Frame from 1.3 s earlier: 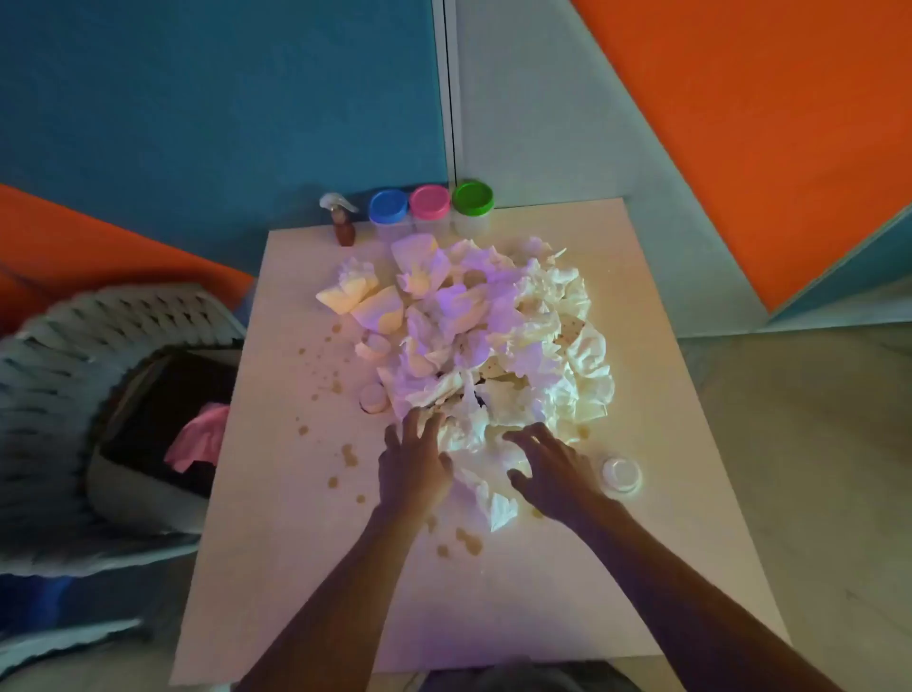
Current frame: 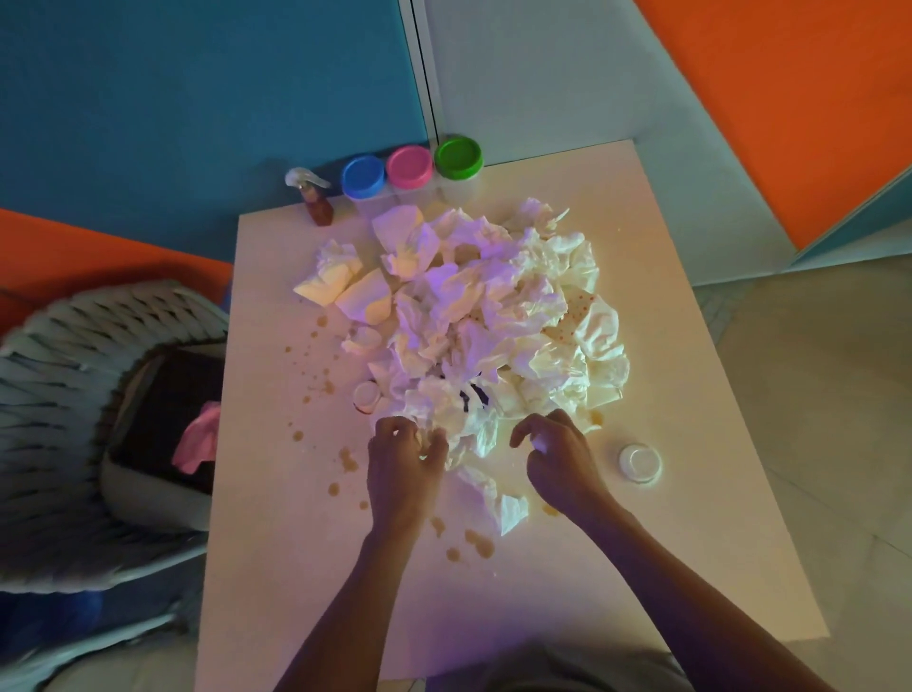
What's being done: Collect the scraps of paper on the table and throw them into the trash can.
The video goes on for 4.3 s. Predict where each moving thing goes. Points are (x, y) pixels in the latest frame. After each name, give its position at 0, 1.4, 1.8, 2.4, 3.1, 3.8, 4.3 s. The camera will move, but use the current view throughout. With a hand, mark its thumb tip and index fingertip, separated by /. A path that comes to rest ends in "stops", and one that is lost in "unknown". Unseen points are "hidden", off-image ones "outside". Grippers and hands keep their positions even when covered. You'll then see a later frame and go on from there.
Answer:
crumpled white paper wad: (439, 417) (452, 425) (411, 441) (419, 449) (443, 474) (441, 495) (480, 514)
bunch of white tissue scraps: (549, 397) (549, 397) (549, 397) (549, 397) (549, 397) (512, 425) (525, 434)
left hand: (438, 436)/(423, 452) (425, 441)/(442, 400) (390, 437)/(391, 423) (382, 446)/(401, 411) (428, 453)/(424, 430) (432, 444)/(418, 473) (468, 498)/(473, 466)
right hand: (549, 459)/(512, 445) (487, 495)/(459, 453) (492, 495)/(485, 477) (484, 459)/(456, 448) (464, 450)/(443, 410) (485, 412)/(490, 438) (505, 411)/(503, 423)

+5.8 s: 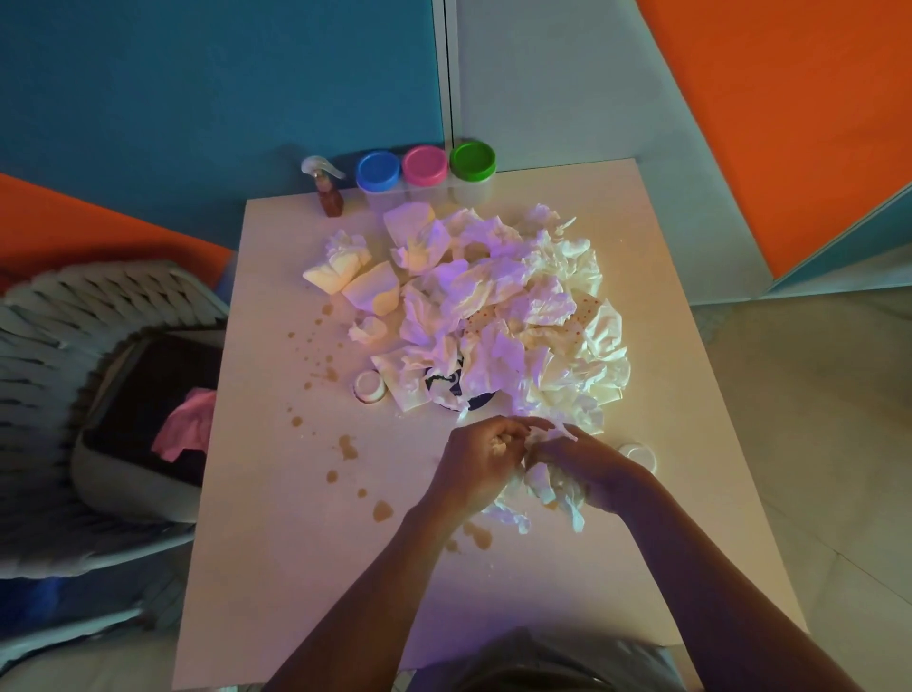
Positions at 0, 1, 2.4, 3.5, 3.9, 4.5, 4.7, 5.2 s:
crumpled white paper wad: (502, 459) (553, 446) (783, 543) outside outside outside outside (863, 201)
bunch of white tissue scraps: (550, 468) (573, 490) (784, 558) (867, 475) outside outside outside (888, 224)
left hand: (536, 435)/(538, 437) (564, 412)/(550, 431) (704, 522)/(663, 481) (803, 459)/(803, 421) outside outside outside/(907, 317) (803, 256)/(791, 229)
right hand: (526, 458)/(505, 436) (555, 422)/(535, 447) (702, 480)/(696, 509) (802, 452)/(807, 460) outside/(863, 419) outside outside (842, 246)/(834, 223)

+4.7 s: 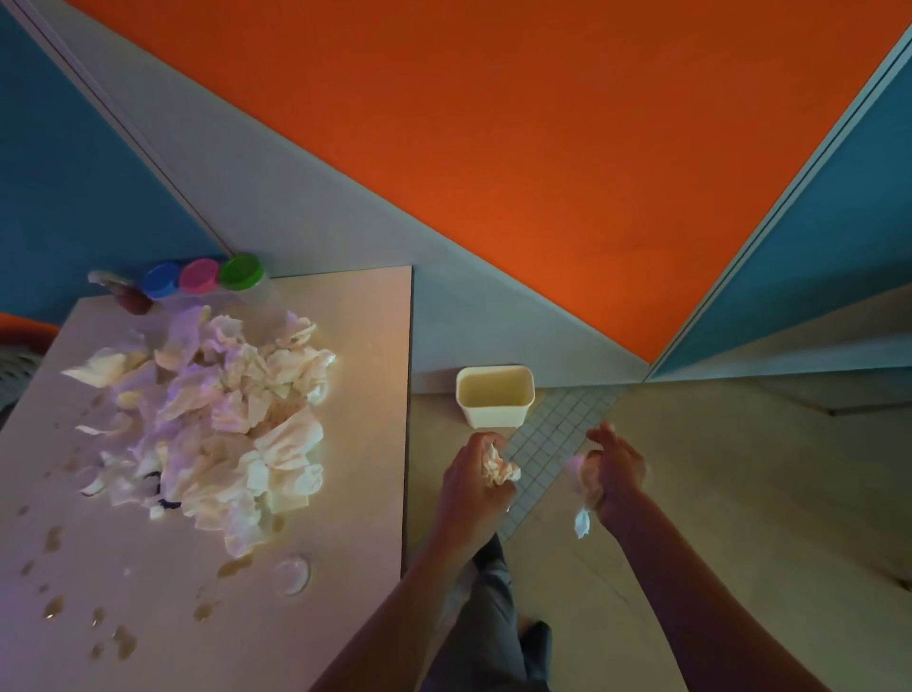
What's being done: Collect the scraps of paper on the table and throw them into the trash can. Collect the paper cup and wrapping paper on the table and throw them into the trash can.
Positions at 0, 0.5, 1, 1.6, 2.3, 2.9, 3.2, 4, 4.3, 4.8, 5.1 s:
crumpled white paper wad: (497, 467) (474, 330) (492, 331) (494, 366) (496, 370) (496, 370) (496, 370) hidden hidden hidden hidden
bunch of white tissue scraps: (583, 485) (522, 337) (525, 333) (507, 365) (504, 368) (504, 368) (504, 368) hidden hidden hidden hidden
crumpled white paper scraps: hidden hidden hidden hidden hidden hidden hidden (219, 462) (219, 462) (202, 475) (174, 487)
crumpled white tissue pieces: hidden hidden hidden hidden hidden hidden hidden (273, 451) (273, 451) (264, 475) (263, 476)
left hand: (515, 480)/(503, 444) (491, 368)/(484, 343) (496, 365)/(494, 345) (498, 382)/(487, 368) (496, 397)/(488, 380) (504, 376)/(492, 356) (505, 350)/(490, 324) (346, 405)/(311, 382) (246, 478)/(196, 455) (221, 485)/(200, 464) (183, 495)/(151, 470)
right hand: (596, 427)/(582, 440) (533, 359)/(543, 334) (543, 361)/(538, 345) (514, 375)/(511, 367) (505, 389)/(501, 373) (519, 373)/(515, 358) (525, 350)/(520, 329) (374, 391)/(351, 363) (296, 455)/(274, 419) (288, 493)/(254, 446) (293, 470)/(253, 446)

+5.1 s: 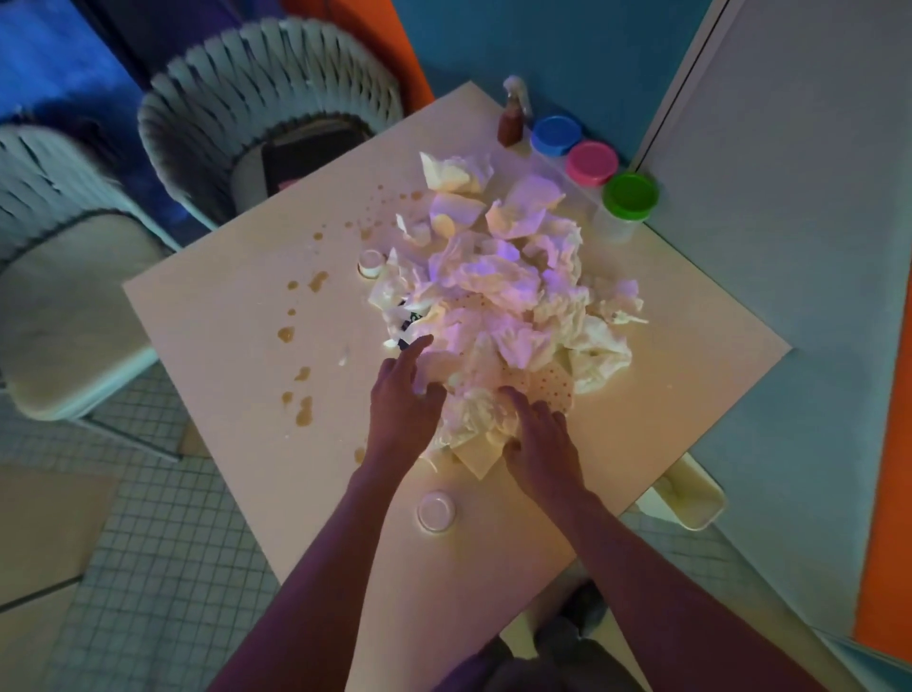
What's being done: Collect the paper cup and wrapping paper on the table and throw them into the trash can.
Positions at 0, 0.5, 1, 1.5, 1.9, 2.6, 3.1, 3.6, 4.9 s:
crumpled white paper scraps: (445, 392) (432, 424) (460, 432) (448, 418) (429, 415) (444, 382) (401, 418) (395, 413) (474, 448)
crumpled white tissue pieces: (487, 419) (502, 422) (488, 481) (480, 494) (485, 496) (494, 451) (449, 429) (448, 435) (501, 444)
left hand: (433, 385)/(431, 338) (396, 402)/(418, 404) (463, 449)/(456, 404) (461, 445)/(450, 418) (417, 427)/(426, 398) (451, 381)/(429, 375) (413, 399)/(407, 412) (409, 407)/(401, 405) (486, 465)/(506, 437)
right hand: (516, 446)/(504, 389) (545, 435)/(517, 413) (495, 434)/(515, 450) (472, 510)/(495, 483) (486, 497)/(491, 485) (483, 439)/(498, 435) (441, 430)/(448, 388) (448, 428)/(452, 421) (483, 452)/(494, 427)

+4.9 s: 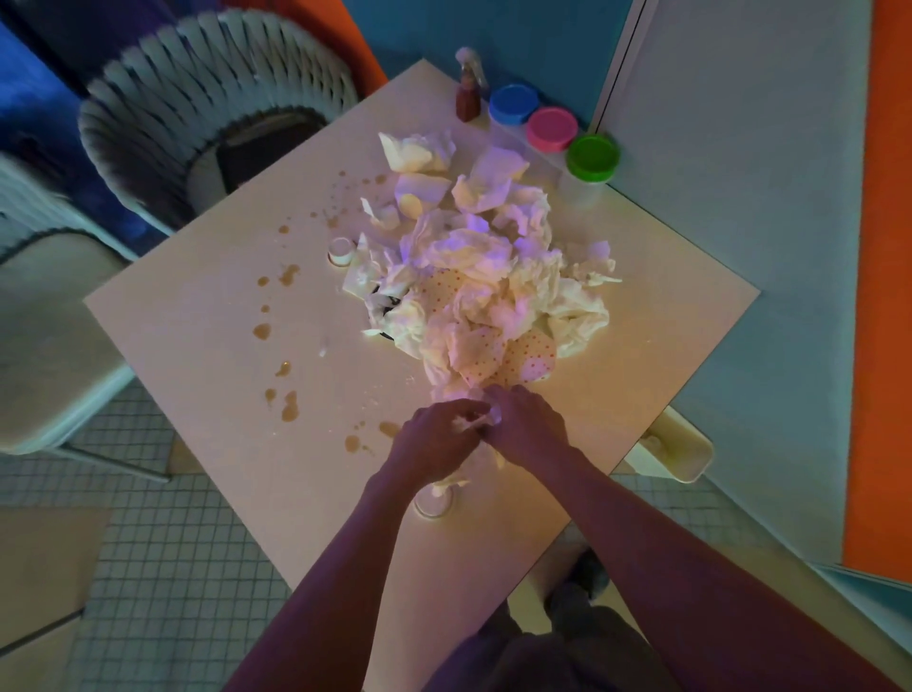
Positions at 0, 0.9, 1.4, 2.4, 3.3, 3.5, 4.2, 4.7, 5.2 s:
crumpled white paper scraps: (465, 417) (445, 399) (451, 367) (595, 368) (828, 439) (787, 436) (679, 419) (654, 421) (654, 421)
crumpled white tissue pieces: (492, 414) (535, 425) (565, 423) (720, 422) outside (851, 472) (706, 441) (702, 434) (702, 434)
left hand: (479, 433)/(495, 405) (458, 406)/(438, 386) (448, 368)/(449, 348) (603, 376)/(605, 366) (841, 441)/(819, 432) (799, 436)/(775, 425) (679, 430)/(672, 416) (655, 439)/(651, 432) (730, 450)/(731, 437)
right hand: (475, 423)/(483, 398) (543, 413)/(528, 401) (558, 436)/(557, 432) (649, 418)/(647, 412) (850, 446)/(832, 450) (806, 451)/(801, 444) (699, 429)/(693, 430) (676, 453)/(671, 442) (731, 464)/(727, 445)

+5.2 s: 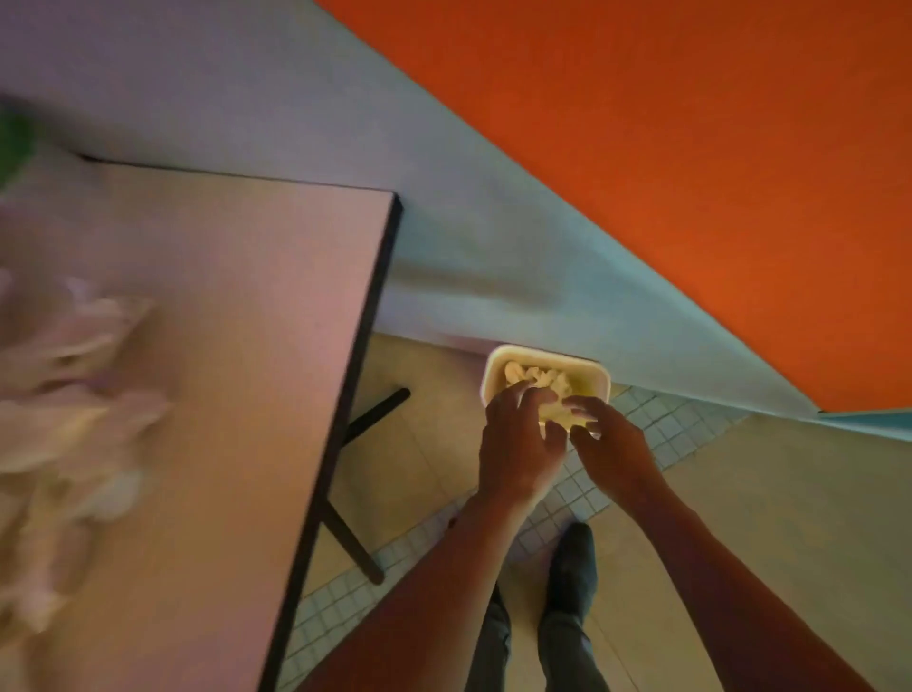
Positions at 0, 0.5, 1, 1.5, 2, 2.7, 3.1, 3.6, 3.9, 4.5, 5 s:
handful of white paper scraps: hidden hidden outside outside outside outside outside (29, 428) (28, 426) (57, 415) (16, 422)
handful of white tissue: hidden hidden (68, 452) (68, 452) (59, 469) (72, 408) (29, 375) outside outside (23, 344) (89, 376)
left hand: (556, 420)/(552, 395) (448, 558)/(433, 459) outside outside outside outside outside outside outside outside outside
right hand: (575, 431)/(560, 404) (532, 502)/(505, 434) (179, 540)/(94, 454) outside (55, 555)/outside (39, 448)/(53, 408) (27, 386)/outside outside outside outside (31, 417)/(58, 364)

